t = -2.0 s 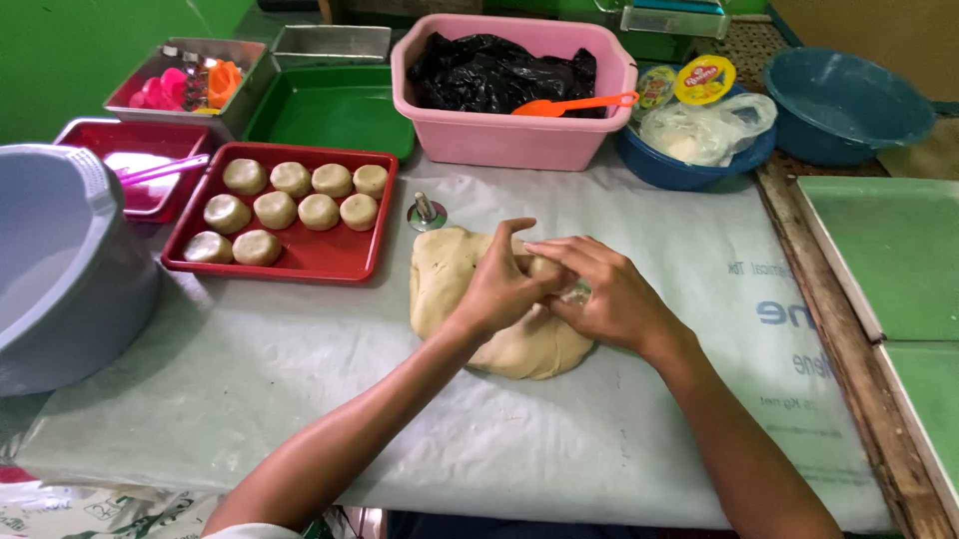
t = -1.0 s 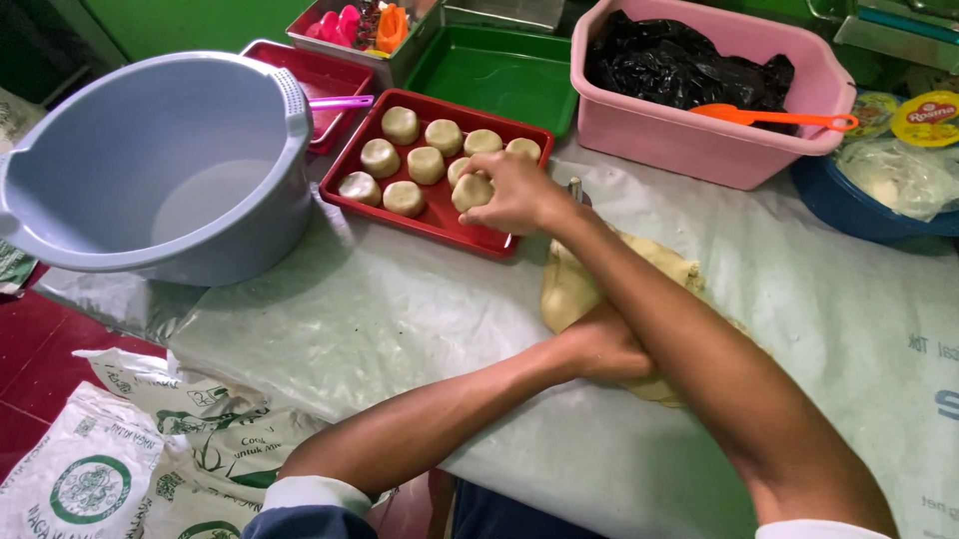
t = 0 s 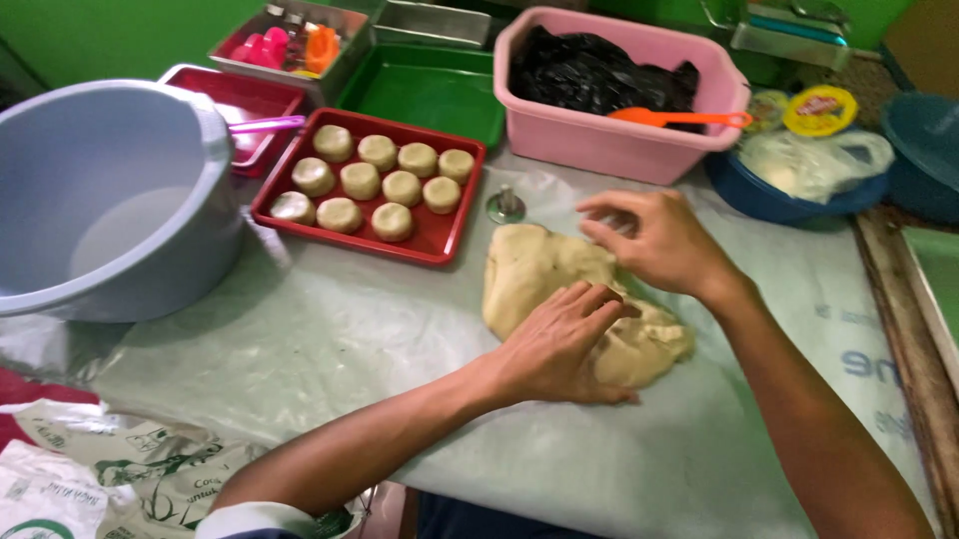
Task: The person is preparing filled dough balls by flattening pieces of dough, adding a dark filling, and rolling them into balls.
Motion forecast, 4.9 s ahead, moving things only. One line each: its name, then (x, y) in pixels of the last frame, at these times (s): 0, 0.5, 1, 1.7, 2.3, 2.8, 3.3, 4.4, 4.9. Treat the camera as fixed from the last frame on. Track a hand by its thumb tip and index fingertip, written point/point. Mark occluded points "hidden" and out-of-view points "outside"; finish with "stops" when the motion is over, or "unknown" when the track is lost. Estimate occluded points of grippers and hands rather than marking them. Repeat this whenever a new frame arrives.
small piece of dough: hidden hidden hidden hidden (702, 305) (732, 305) (722, 309) (744, 324) (678, 289)
left hand: (626, 397)/(630, 316) (663, 369)/(650, 310) (662, 347)/(651, 309) (679, 371)/(664, 258) (677, 351)/(660, 262) (691, 356)/(670, 333) (692, 339)/(664, 340) (699, 366)/(686, 323) (665, 261)/(662, 243)
right hand: (582, 235)/(579, 218) (661, 305)/(661, 306) (669, 286)/(668, 327) (669, 281)/(680, 323) (689, 271)/(687, 313) (754, 247)/(729, 286) (728, 265)/(713, 287) (730, 263)/(727, 328) (686, 301)/(671, 262)

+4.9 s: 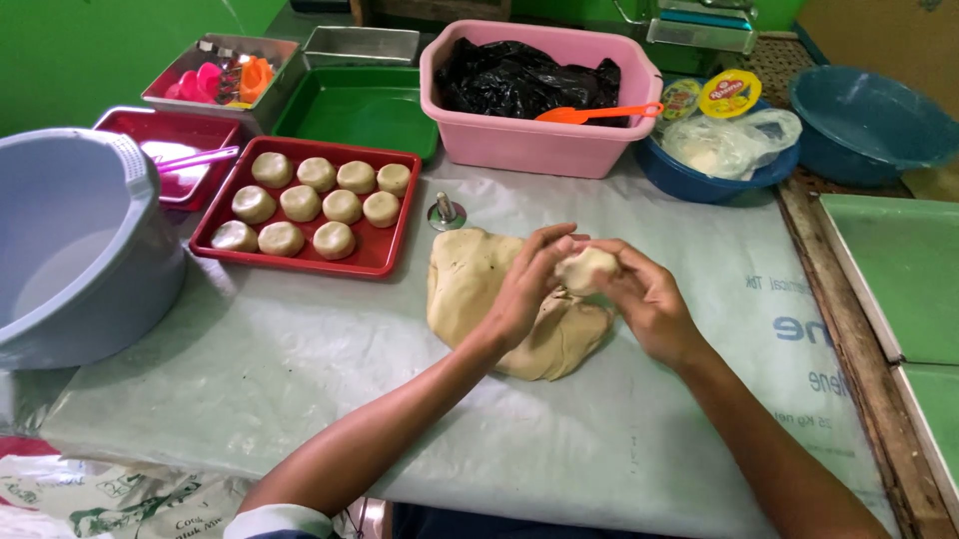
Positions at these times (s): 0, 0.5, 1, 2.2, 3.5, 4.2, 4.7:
small piece of dough: (586, 269) (538, 273) (538, 284) (537, 277) (541, 285) (545, 283) (537, 273)
left hand: (566, 243)/(573, 228) (571, 261)/(557, 291) (559, 238)/(559, 299) (561, 248)/(554, 289) (564, 247)/(539, 312) (554, 236)/(552, 302) (560, 265)/(557, 270)
right hand: (592, 279)/(577, 244) (542, 292)/(538, 273) (550, 278)/(547, 271) (549, 295)/(560, 287) (550, 299)/(545, 285) (563, 275)/(556, 267) (568, 291)/(563, 281)

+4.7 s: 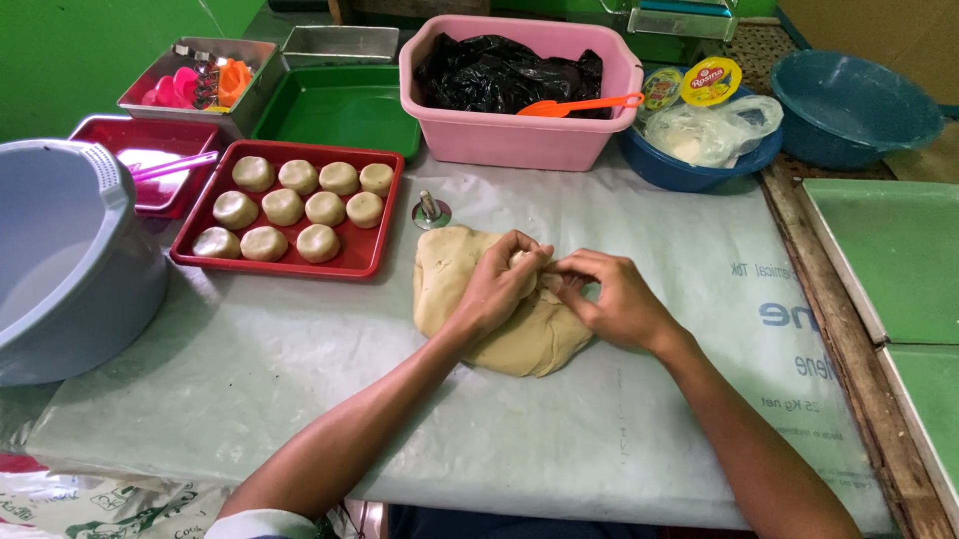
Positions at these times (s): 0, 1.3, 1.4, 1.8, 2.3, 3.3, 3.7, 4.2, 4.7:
small piece of dough: (523, 269) (516, 268) (517, 268) (515, 266) (515, 265) (591, 263) (629, 259) (625, 275) (546, 253)
left hand: (546, 260)/(543, 265) (527, 224)/(520, 281) (527, 225)/(520, 281) (526, 225)/(517, 279) (525, 225)/(513, 278) (503, 226)/(583, 246) (501, 216)/(551, 261) (510, 226)/(550, 267) (552, 246)/(551, 227)
right hand: (554, 287)/(549, 277) (555, 264)/(547, 252) (555, 261)/(548, 253) (555, 262)/(546, 255) (551, 265)/(544, 256) (563, 255)/(571, 213) (606, 232)/(600, 215) (600, 233)/(607, 295) (556, 268)/(544, 223)

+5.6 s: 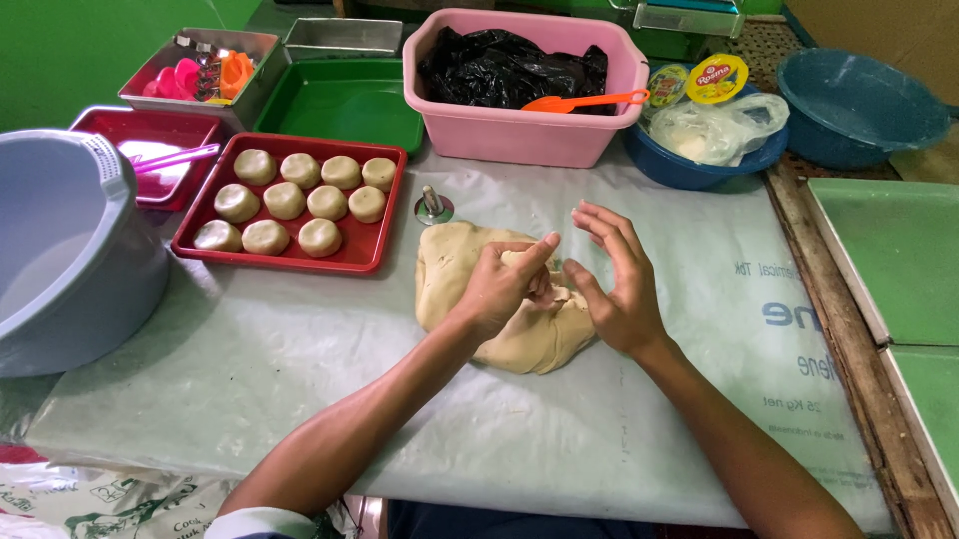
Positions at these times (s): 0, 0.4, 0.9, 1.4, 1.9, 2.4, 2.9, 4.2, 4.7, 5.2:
left hand: (558, 235)/(541, 282) (549, 248)/(530, 288) (529, 231)/(535, 270) (534, 228)/(539, 272) (578, 266)/(565, 285) (558, 256)/(548, 287) (570, 266)/(565, 260) (526, 219)/(535, 280) (548, 258)/(545, 289) (554, 266)/(569, 267)
right hand: (563, 261)/(571, 213) (566, 257)/(564, 231) (551, 284)/(551, 278) (559, 260)/(554, 249) (564, 264)/(557, 249) (595, 245)/(591, 220) (590, 248)/(588, 223) (582, 253)/(575, 238) (581, 254)/(573, 240) (578, 258)/(567, 244)

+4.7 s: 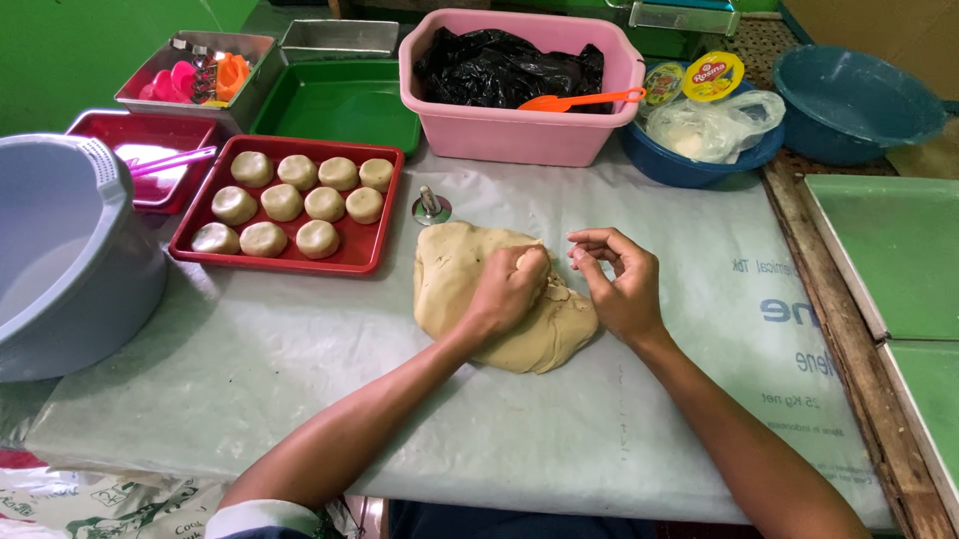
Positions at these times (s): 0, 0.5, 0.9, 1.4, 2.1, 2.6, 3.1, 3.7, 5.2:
small piece of dough: (526, 265) (530, 265) (528, 268) (530, 271) (534, 279) (535, 279) (577, 277) (619, 286) (527, 268)
left hand: (543, 257)/(541, 288) (550, 265)/(565, 266) (547, 260)/(564, 279) (544, 271)/(567, 255) (534, 241)/(565, 242) (541, 236)/(561, 256) (497, 222)/(578, 238) (543, 246)/(566, 234) (564, 255)/(544, 288)
right hand: (576, 253)/(569, 238) (573, 256)/(562, 243) (574, 258)/(561, 244) (580, 252)/(567, 239) (575, 253)/(563, 242) (575, 251)/(565, 239) (546, 270)/(549, 246) (597, 249)/(597, 296) (568, 261)/(561, 241)

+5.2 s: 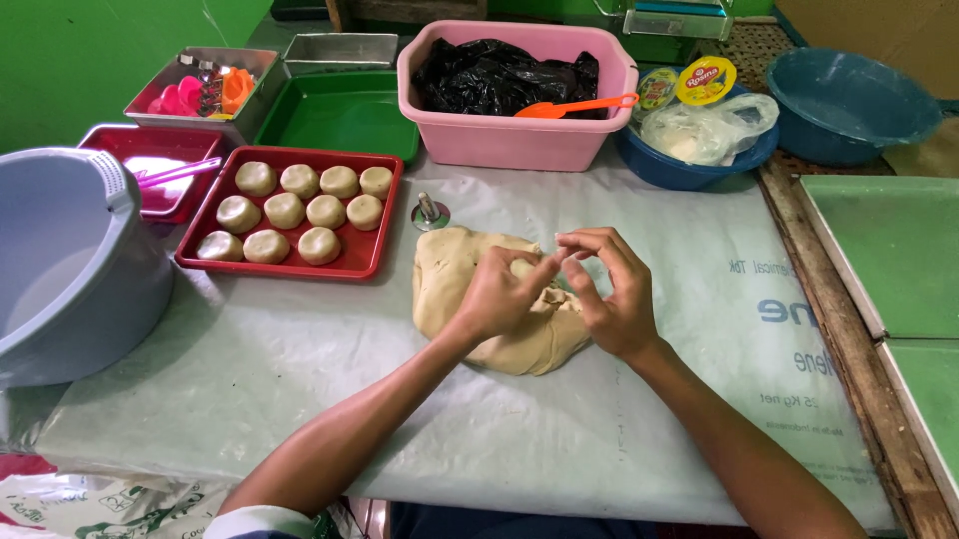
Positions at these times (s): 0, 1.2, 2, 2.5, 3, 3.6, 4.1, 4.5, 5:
small piece of dough: (523, 271) (533, 276) (519, 265) (515, 260) (513, 262) (602, 270) (518, 277) (493, 282) (515, 280)
left hand: (558, 258)/(540, 290) (558, 292)/(537, 294) (529, 258)/(527, 242) (524, 253)/(523, 236) (509, 248)/(518, 232) (504, 212)/(567, 222) (514, 252)/(515, 190) (431, 214)/(442, 139) (484, 274)/(468, 149)
right hand: (562, 263)/(554, 243) (536, 273)/(530, 274) (549, 285)/(545, 274) (547, 290)/(544, 288) (551, 272)/(545, 254) (562, 241)/(565, 257) (490, 291)/(506, 192) (504, 321)/(500, 214) (555, 252)/(522, 199)

